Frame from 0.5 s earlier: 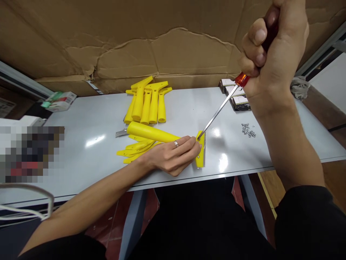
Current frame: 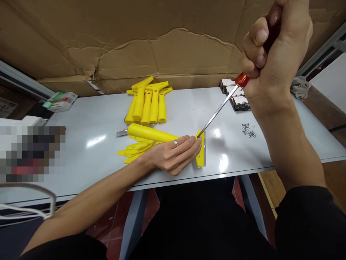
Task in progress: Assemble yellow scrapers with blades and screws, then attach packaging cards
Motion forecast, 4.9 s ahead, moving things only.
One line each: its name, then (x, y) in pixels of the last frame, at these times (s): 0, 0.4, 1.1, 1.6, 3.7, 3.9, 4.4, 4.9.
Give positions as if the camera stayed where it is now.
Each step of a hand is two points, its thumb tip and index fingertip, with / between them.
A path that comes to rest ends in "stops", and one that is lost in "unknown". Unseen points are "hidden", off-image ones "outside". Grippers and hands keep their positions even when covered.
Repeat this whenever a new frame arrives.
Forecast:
yellow scraper with blade: (170, 139) (170, 141) (169, 142) (169, 141) (146, 115) (149, 117) (148, 127) (162, 143)
red-handled screwdriver: (236, 87) (239, 87) (244, 83) (243, 84) (267, 83) (266, 84) (265, 86) (254, 86)
left hand: (193, 151)/(201, 148) (193, 151)/(199, 149) (194, 152)/(198, 149) (193, 153)/(198, 149) (165, 112)/(151, 102) (169, 115)/(158, 102) (169, 114)/(161, 109) (182, 129)/(177, 122)
right hand: outside/(277, 23) outside/(284, 18) outside/(295, 15) outside/(293, 12) (265, 32)/(276, 42) (263, 39)/(272, 47) (259, 46)/(272, 51) unknown

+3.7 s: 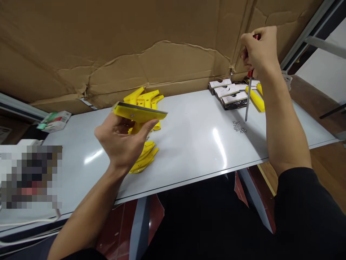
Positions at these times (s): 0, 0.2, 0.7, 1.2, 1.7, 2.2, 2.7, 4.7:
yellow scraper with blade: (138, 124) (142, 125) (142, 135) (157, 148) (173, 156) (172, 157) (172, 158) (140, 160)
red-handled screwdriver: (250, 81) (249, 81) (248, 84) (237, 85) (220, 88) (220, 89) (221, 89) hidden
left hand: (157, 119)/(142, 112) (160, 121)/(149, 110) (160, 121)/(152, 117) (174, 133)/(170, 127) (190, 146)/(187, 138) (194, 153)/(190, 136) (195, 152)/(190, 136) (173, 151)/(166, 144)
right hand: (240, 36)/(251, 44) (239, 42)/(248, 49) (237, 48)/(249, 52) unknown

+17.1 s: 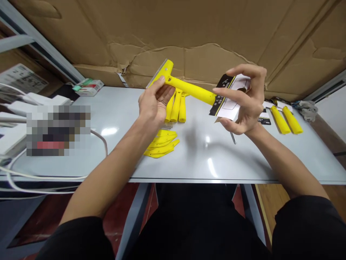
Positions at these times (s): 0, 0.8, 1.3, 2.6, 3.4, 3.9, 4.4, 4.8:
yellow scraper with blade: (183, 85) (190, 86) (200, 83) (193, 78) (217, 93) (221, 105) (221, 109) (214, 107)
black and white packaging card: (229, 98) (237, 97) (256, 75) (239, 63) (231, 91) (226, 98) (223, 104) (219, 102)
left hand: (165, 78)/(163, 80) (172, 88)/(173, 85) (177, 88)/(177, 89) (176, 86)/(171, 94) (196, 97)/(188, 101) (204, 95)/(200, 105) (203, 106)/(198, 107) (194, 104)/(189, 101)
right hand: (223, 126)/(213, 91) (226, 92)/(224, 71) (235, 86)/(231, 72) (231, 88)/(222, 71) (218, 101)/(206, 92) (216, 107)/(198, 100) (220, 105)/(203, 99) (217, 106)/(199, 99)

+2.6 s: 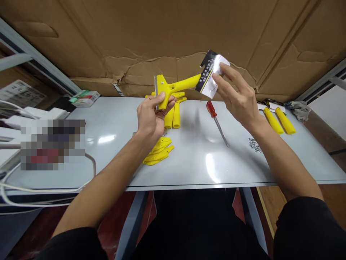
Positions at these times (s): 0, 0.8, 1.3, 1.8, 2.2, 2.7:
yellow scraper with blade: (183, 85) (206, 99) (211, 110) (212, 114) (206, 112) (206, 113)
black and white packaging card: (212, 74) (200, 100) (196, 106) (196, 111) (188, 109) (187, 111)
left hand: (167, 94)/(161, 102) (187, 104)/(179, 108) (192, 102)/(191, 111) (193, 112)/(190, 113) (186, 110)/(181, 107) (187, 106)/(185, 103)
right hand: (220, 93)/(210, 77) (208, 106)/(196, 98) (207, 112)/(188, 107) (211, 110)/(195, 104) (208, 111)/(191, 104) (208, 113)/(185, 109)

